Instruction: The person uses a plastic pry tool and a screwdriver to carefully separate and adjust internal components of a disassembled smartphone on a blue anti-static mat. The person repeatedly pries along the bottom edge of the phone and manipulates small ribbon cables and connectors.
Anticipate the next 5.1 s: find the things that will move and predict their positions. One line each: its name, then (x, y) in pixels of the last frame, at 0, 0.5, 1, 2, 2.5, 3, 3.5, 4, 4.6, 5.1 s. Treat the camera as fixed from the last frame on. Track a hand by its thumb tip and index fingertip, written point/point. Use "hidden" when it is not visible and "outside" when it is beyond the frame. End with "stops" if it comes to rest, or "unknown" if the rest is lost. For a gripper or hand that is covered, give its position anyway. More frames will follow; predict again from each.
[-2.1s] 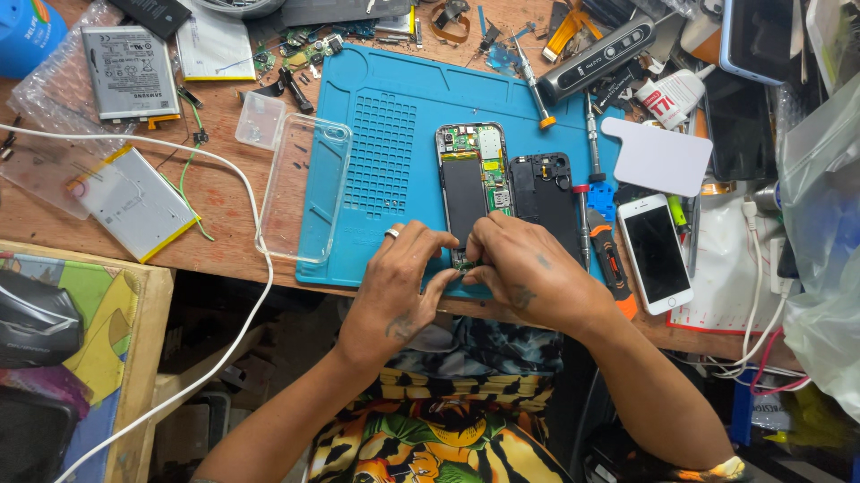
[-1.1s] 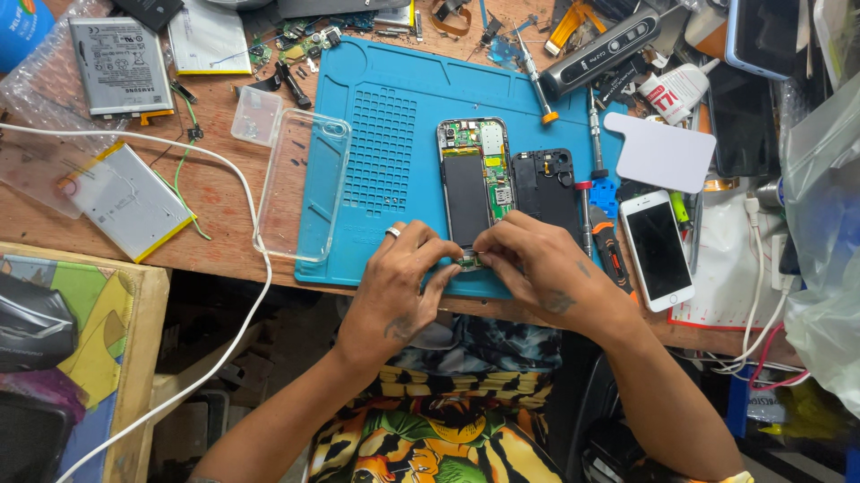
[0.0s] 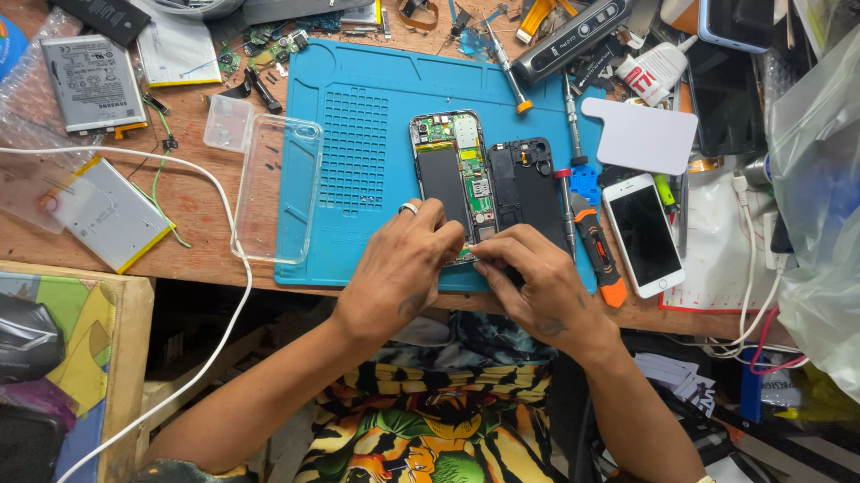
black and orange pry tool: (598, 251) (583, 231) (615, 256) (501, 290) (536, 259) (499, 261) (476, 225) (454, 241) (487, 299) (477, 288)
small green circuit board: (465, 254) (460, 248) (452, 251) (448, 252) (450, 251) (447, 255) stops
left hand: (443, 255)/(445, 250) (441, 245)/(440, 241) (414, 230)/(412, 227) (422, 262)/(424, 250) (428, 254)/(430, 248) (427, 250)/(428, 250) (427, 257)/(429, 247) stops
right hand: (477, 267)/(474, 248) (578, 250)/(587, 229) (604, 266)/(623, 246) (485, 329)/(498, 295) (501, 287)/(506, 257) (479, 279)/(469, 255) (472, 261)/(466, 231) (464, 263)/(457, 241) (471, 298)/(474, 276) (485, 303)/(469, 268)

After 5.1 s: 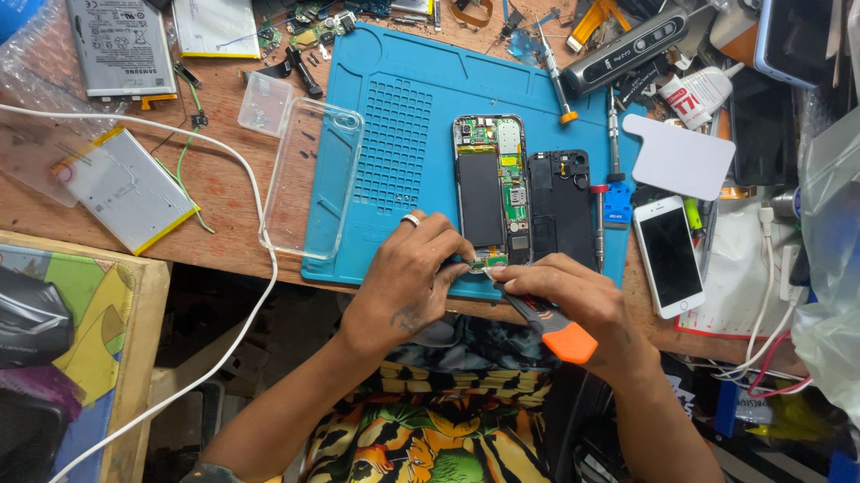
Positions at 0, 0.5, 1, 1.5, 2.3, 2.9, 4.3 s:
black and orange pry tool: (543, 318) (559, 317) (560, 314) (566, 302) (565, 300) (560, 298) (621, 293)
left hand: (463, 265)/(466, 258) (462, 267)/(465, 258) (463, 267)/(465, 257) (461, 268)/(467, 257) (463, 267)/(466, 256) (465, 266)/(466, 258) (489, 272)/(477, 268)
right hand: (522, 321)/(511, 285) (516, 303)/(521, 287) (513, 306)/(521, 288) (510, 294)/(529, 278) (509, 288)/(528, 277) (503, 291)/(516, 277) (597, 281)/(604, 263)

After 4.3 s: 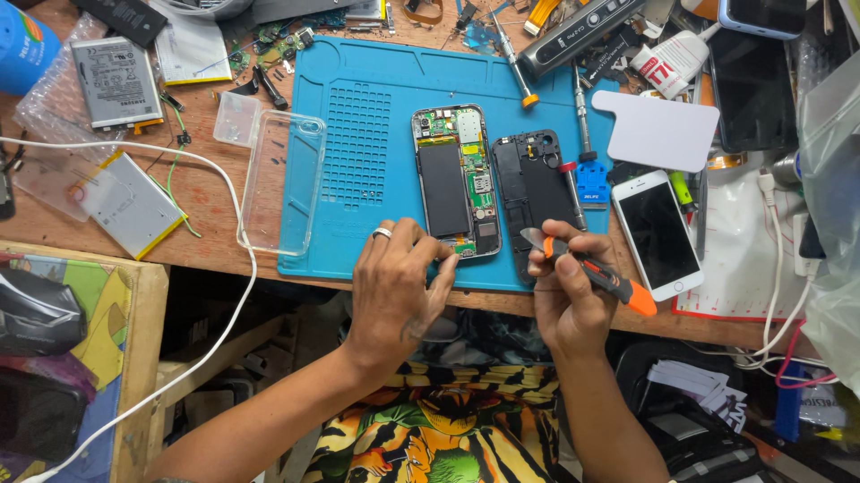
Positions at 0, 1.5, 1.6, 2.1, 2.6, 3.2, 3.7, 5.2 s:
black and orange pry tool: (594, 272) (591, 266) (591, 279) (511, 294) (507, 300) (509, 300) (500, 294) (470, 277)
small green circuit board: (461, 250) (458, 250) (458, 250) (457, 252) (459, 252) (453, 254) (447, 248) (441, 244)
left hand: (453, 258)/(442, 255) (441, 265)/(436, 256) (444, 262)/(437, 254) (447, 260)/(437, 257) (449, 255)/(436, 262) (429, 242)/(429, 238) (418, 207)/(412, 187) (421, 207)/(411, 193)
right hand: (568, 261)/(575, 243) (570, 259)/(572, 240) (554, 271)/(563, 254) (478, 269)/(498, 247) (484, 264)/(494, 240) (480, 272)/(491, 246) (489, 281)/(469, 256) (468, 277)/(450, 242)

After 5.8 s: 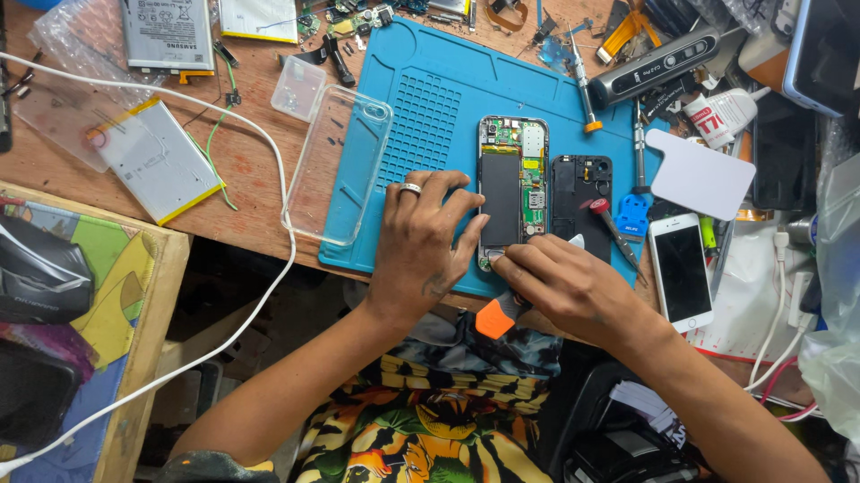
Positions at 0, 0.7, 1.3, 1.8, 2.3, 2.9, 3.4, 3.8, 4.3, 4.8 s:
black and orange pry tool: (516, 297) (514, 297) (518, 297) (524, 284) (523, 284) (515, 293) (515, 293) (523, 284) (525, 280) (515, 290)
right hand: (523, 297)/(496, 258) (517, 279)/(498, 253) (517, 300)/(498, 258) (521, 287)/(500, 264) (513, 291)/(497, 262) (518, 297)/(498, 259) (518, 296)/(498, 260) (524, 282)/(498, 257) (524, 276)/(498, 261) (508, 288)/(499, 261)

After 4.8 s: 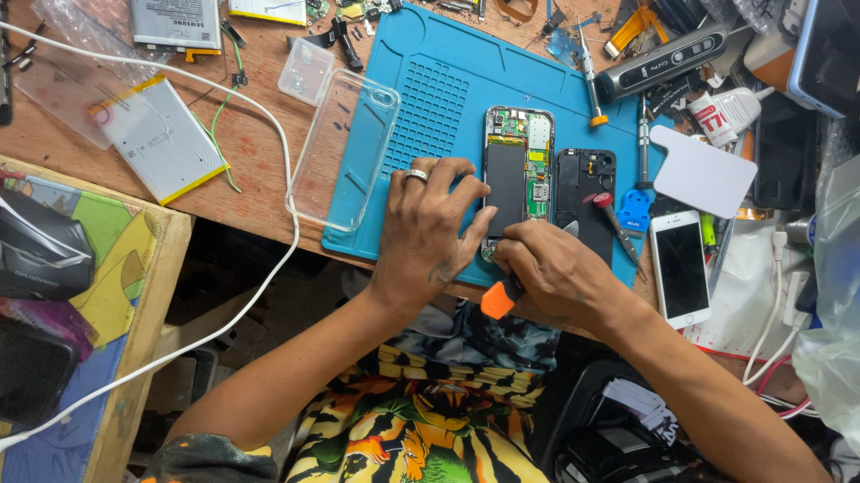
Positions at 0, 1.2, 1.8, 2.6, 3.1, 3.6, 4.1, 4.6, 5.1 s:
right hand: (509, 280)/(501, 252) (524, 270)/(501, 252) (521, 270)/(493, 249) (508, 265)/(500, 251) (503, 278)/(504, 253) (521, 270)/(502, 249) (501, 285)/(494, 250) (507, 284)/(504, 249) (503, 274)/(503, 251)

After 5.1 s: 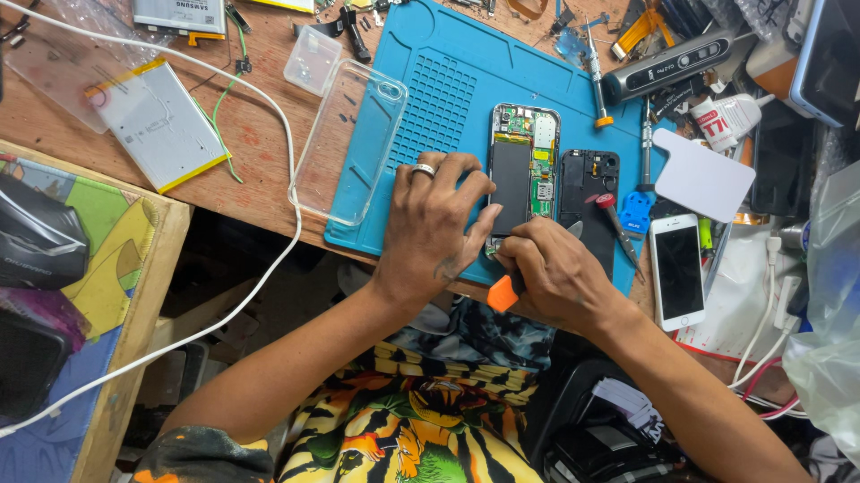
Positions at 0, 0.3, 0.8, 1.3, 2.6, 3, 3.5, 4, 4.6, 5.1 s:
black and orange pry tool: (520, 278) (520, 277) (536, 274) (527, 276) (527, 274) (530, 260) (546, 239) (688, 253) (650, 286) (622, 283)
left hand: (497, 210)/(484, 195) (496, 211)/(483, 196) (493, 211)/(481, 196) (495, 210)/(482, 197) (495, 211)/(483, 196) (495, 210)/(482, 195) (495, 212)/(488, 185) (496, 262)/(487, 248) (497, 247)/(489, 241) (500, 242)/(488, 240)
right hand: (505, 274)/(507, 251) (501, 279)/(507, 251) (509, 271)/(505, 246) (522, 267)/(502, 247) (514, 264)/(507, 245) (533, 259)/(505, 238) (522, 235)/(516, 219) (641, 235)/(647, 220) (706, 282)/(630, 246) (597, 285)/(613, 256)

